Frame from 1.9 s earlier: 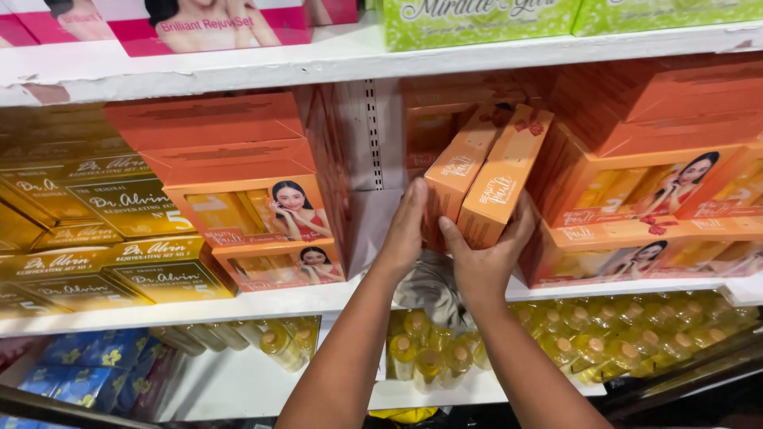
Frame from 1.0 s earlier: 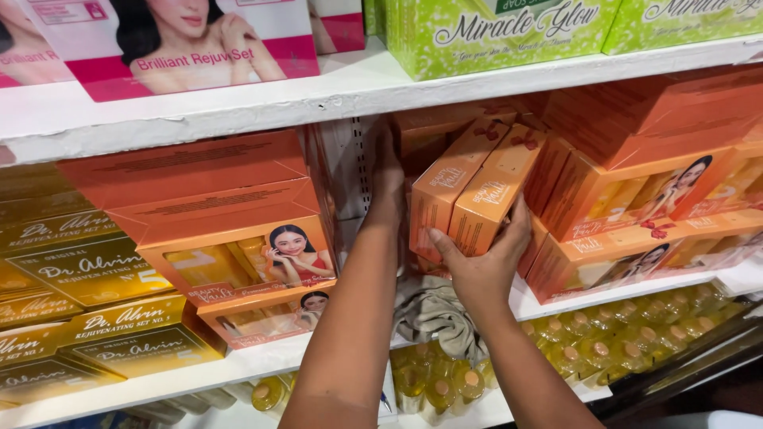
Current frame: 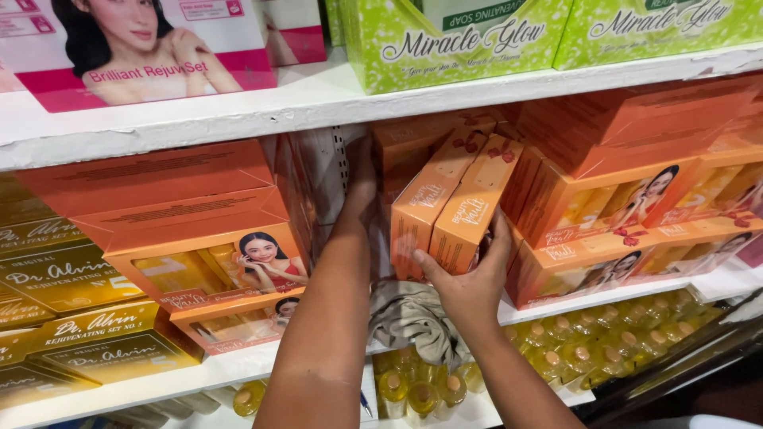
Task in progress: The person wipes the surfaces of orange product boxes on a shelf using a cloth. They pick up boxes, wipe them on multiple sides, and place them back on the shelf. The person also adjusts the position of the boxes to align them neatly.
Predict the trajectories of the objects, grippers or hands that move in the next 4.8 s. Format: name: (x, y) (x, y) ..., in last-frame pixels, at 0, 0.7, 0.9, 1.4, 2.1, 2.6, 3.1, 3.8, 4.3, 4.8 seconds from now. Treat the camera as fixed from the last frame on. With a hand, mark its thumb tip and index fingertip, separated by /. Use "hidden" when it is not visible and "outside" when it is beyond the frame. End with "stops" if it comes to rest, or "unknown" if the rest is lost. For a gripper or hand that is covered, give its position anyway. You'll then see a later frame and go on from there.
orange Beauty Vault box: (475, 203) (487, 213) (493, 216) (493, 218) (495, 189) (502, 188) (499, 185) (507, 192) (504, 195) (526, 186)
orange Beauty Vault box: (429, 200) (446, 220) (451, 222) (453, 227) (464, 209) (481, 208) (486, 209) (506, 213) (498, 219) (498, 219)
orange Beauty Vault box: (411, 149) (408, 152) (405, 152) (409, 154) (408, 188) (426, 202) (421, 195) (424, 188) stops
orange Beauty Vault box: (399, 125) (390, 129) (385, 134) (373, 147) (371, 188) (388, 192) (385, 188) stops
left hand: (367, 134)/(382, 134) (399, 182)/(363, 137) (397, 180)/(368, 139) (412, 179)/(351, 172) (425, 235)/(342, 212) (431, 240)/(373, 201) (440, 237)/(357, 204) (442, 230)/(360, 207) (438, 228)/(349, 208) (427, 228)/(362, 199)
right hand: (419, 252)/(494, 205) (438, 269)/(501, 219) (446, 274)/(502, 225) (443, 271)/(502, 231) (468, 235)/(487, 210) (479, 236)/(496, 217) (471, 231)/(499, 205) (485, 239)/(503, 220) (479, 239)/(501, 231) (502, 246)/(536, 231)

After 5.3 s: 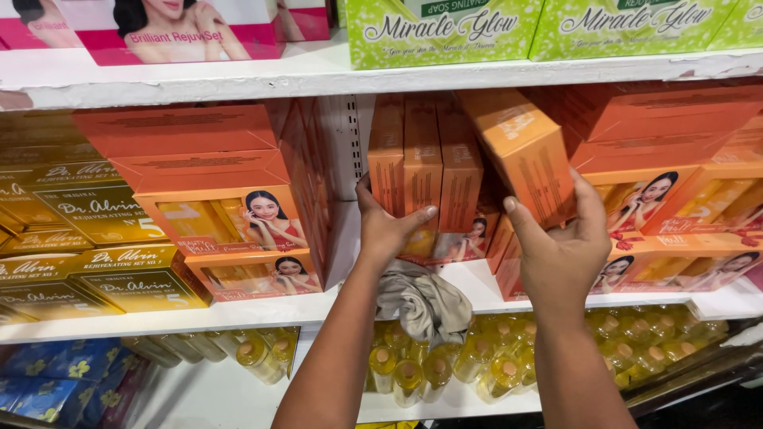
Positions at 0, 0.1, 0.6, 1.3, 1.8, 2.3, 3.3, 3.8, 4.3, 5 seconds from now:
orange Beauty Vault box: (520, 153) (501, 155) (438, 134) (463, 136) (463, 136) (463, 136) (463, 136) (463, 136) (463, 136) (484, 132)
orange Beauty Vault box: (422, 164) (424, 165) (422, 193) (437, 193) (454, 195) stops
orange Beauty Vault box: (385, 155) (387, 159) (384, 172) (399, 172) (415, 185) stops
orange box with woman's portrait: (447, 242) (447, 242) (447, 242) (447, 242) (425, 234) (422, 246) (442, 262) stops
grey cloth: (421, 302) (421, 302) (421, 302) (421, 302) (421, 302) (421, 302) (375, 273) (355, 252) (346, 252) (346, 252)
left hand: (432, 209)/(366, 176) (433, 208)/(368, 176) (430, 214)/(374, 168) (445, 223)/(388, 175) (428, 227)/(393, 199) (421, 240)/(392, 212) (372, 247)/(365, 224) (392, 212)/(391, 197) (467, 202)/(399, 154) (430, 171)/(418, 156)
right hand: (515, 199)/(556, 168) (506, 201)/(550, 161) (460, 180)/(480, 127) (457, 213)/(501, 159) (436, 249)/(436, 220) (437, 244)/(450, 209) (396, 243)/(397, 221) (410, 248)/(401, 219) (479, 219)/(530, 193) (492, 180)/(501, 131)

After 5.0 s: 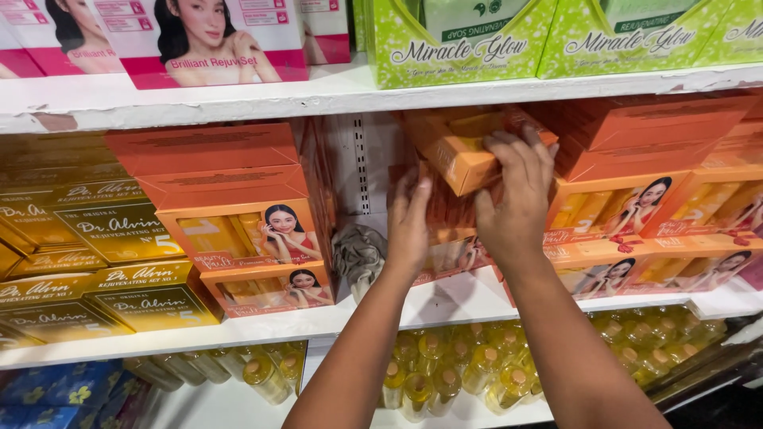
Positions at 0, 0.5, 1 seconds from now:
orange Beauty Vault box: (477, 145) (445, 219) (443, 251)
left hand: (429, 182)/(416, 169) (373, 211)/(363, 192) (385, 253)/(354, 229)
right hand: (486, 189)/(492, 145) (503, 264)/(527, 221) (498, 284)/(502, 249)

